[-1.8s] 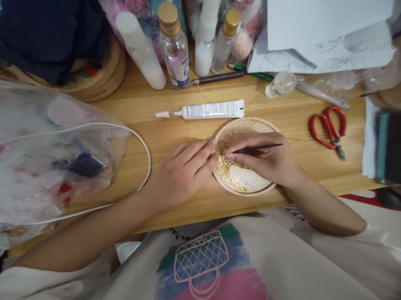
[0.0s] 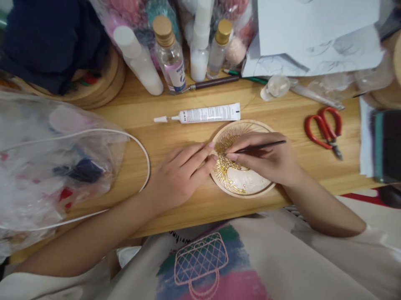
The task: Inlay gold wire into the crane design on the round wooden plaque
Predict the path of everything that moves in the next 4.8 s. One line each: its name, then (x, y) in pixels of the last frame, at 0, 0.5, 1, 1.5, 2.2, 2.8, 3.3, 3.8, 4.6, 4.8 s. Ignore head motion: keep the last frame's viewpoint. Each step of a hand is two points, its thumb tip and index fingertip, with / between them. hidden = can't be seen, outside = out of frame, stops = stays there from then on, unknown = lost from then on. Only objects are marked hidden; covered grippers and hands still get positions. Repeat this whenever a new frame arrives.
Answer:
round wooden plaque with crane design: (244, 158) (244, 158) (244, 158) (244, 158) (244, 158) (244, 158) (244, 158) (216, 168) (218, 171) (219, 172)
black tweezers: (257, 148) (250, 154) (251, 157) (252, 156) (288, 123) (289, 124) (288, 112) (285, 173) hidden hidden
left hand: (204, 170)/(214, 160) (202, 168)/(213, 160) (205, 169)/(213, 161) (206, 170)/(213, 161) (200, 169)/(214, 158) (196, 168)/(219, 158) (201, 163)/(206, 141) (181, 148)/(194, 137) (181, 149)/(196, 143) (183, 150)/(199, 149)
right hand: (225, 159)/(226, 158) (225, 161)/(223, 162) (225, 161)/(221, 166) (225, 162)/(221, 165) (251, 124)/(255, 124) (249, 125)/(254, 126) (256, 116)/(261, 117) (262, 168)/(254, 165) (221, 120)/(216, 113) (201, 123)/(197, 115)

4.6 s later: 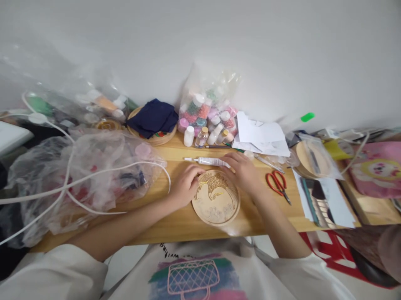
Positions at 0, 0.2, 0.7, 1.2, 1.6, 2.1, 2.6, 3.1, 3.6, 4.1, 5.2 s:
round wooden plaque with crane design: (216, 197) (216, 198) (217, 199) (214, 198) (213, 192) (207, 195) (211, 206) (214, 205) stops
length of thin gold wire: hidden hidden hidden (263, 147) (294, 201) (276, 232) (246, 212) (232, 198) (229, 197) (229, 209) (237, 200)
left hand: (195, 177)/(205, 175) (195, 178)/(206, 179) (196, 184)/(207, 181) (197, 178)/(205, 174) (194, 179)/(202, 171) (190, 180)/(199, 170) (208, 183)/(212, 179) (228, 176)/(228, 181) (226, 177)/(225, 182) (211, 203)/(217, 206) (229, 204)/(234, 202)
right hand: (221, 165)/(217, 161) (208, 165)/(206, 160) (212, 154)/(210, 156) (263, 141)/(259, 146) (305, 205)/(290, 199) (282, 225)/(271, 219) (246, 209)/(241, 213) (232, 201)/(228, 206) (232, 202)/(228, 205) (232, 214)/(229, 219) (242, 206)/(236, 201)

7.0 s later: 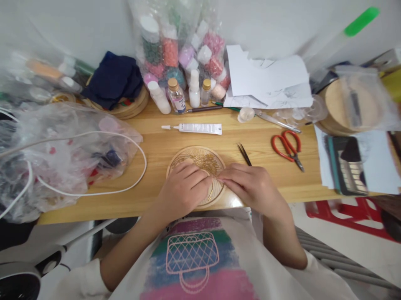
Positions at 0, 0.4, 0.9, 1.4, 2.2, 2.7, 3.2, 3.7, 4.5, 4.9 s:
length of thin gold wire: (216, 177) (223, 174) (221, 178) (220, 177) (219, 177) (223, 179) (224, 185) (232, 196) (234, 190) (232, 187)
left hand: (209, 182)/(212, 183) (214, 181)/(215, 173) (213, 179)/(219, 180) (214, 180)/(218, 179) (216, 182)/(214, 183) (215, 182)/(218, 178) (219, 187)/(220, 188) (219, 200)/(218, 190) (181, 221)/(193, 216) (192, 212)/(200, 210)
right hand: (222, 179)/(217, 180) (231, 174)/(225, 176) (225, 178)/(220, 180) (224, 179)/(221, 180) (221, 180)/(219, 182) (227, 182)/(223, 183) (227, 188)/(222, 188) (237, 198)/(230, 197) (237, 192)/(233, 192) (235, 191)/(230, 190)

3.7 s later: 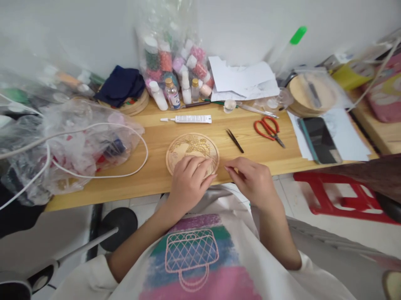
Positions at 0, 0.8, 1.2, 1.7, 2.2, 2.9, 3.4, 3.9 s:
left hand: (213, 173)/(212, 165) (182, 201)/(192, 194) (190, 187)/(197, 182) (221, 168)/(221, 172) (220, 170)/(220, 166) (213, 182)/(217, 177) (214, 174)/(217, 168) (213, 173)/(217, 168)

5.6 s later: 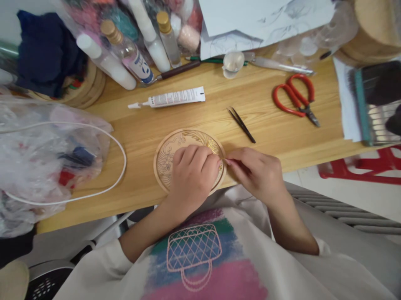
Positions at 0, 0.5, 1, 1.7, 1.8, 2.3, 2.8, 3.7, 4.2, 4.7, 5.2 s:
left hand: (220, 160)/(216, 164) (217, 160)/(216, 162) (216, 165)/(211, 161) (210, 170)/(213, 162) stops

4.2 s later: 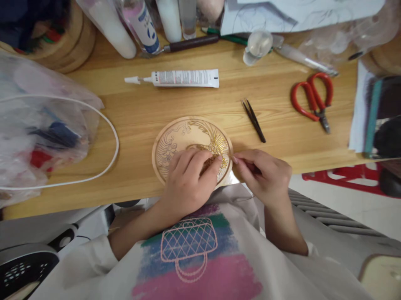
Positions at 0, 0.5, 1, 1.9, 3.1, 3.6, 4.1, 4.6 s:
length of thin gold wire: (229, 157) (230, 157) (230, 157) (229, 157) (242, 172) (243, 176) (239, 175) (232, 157)
left hand: (215, 165)/(221, 161) (216, 165)/(221, 162) (215, 166)/(221, 160) (212, 166)/(220, 158) (229, 174)/(233, 180) (231, 179)/(240, 186) (232, 174)/(236, 172) (216, 169)/(217, 156)
right hand: (234, 162)/(230, 160) (233, 161)/(231, 160) (232, 161)/(231, 160) (232, 161)/(230, 159) (246, 177)/(246, 178) (247, 180)/(246, 183) (240, 177)/(239, 179) (237, 160)/(235, 160)

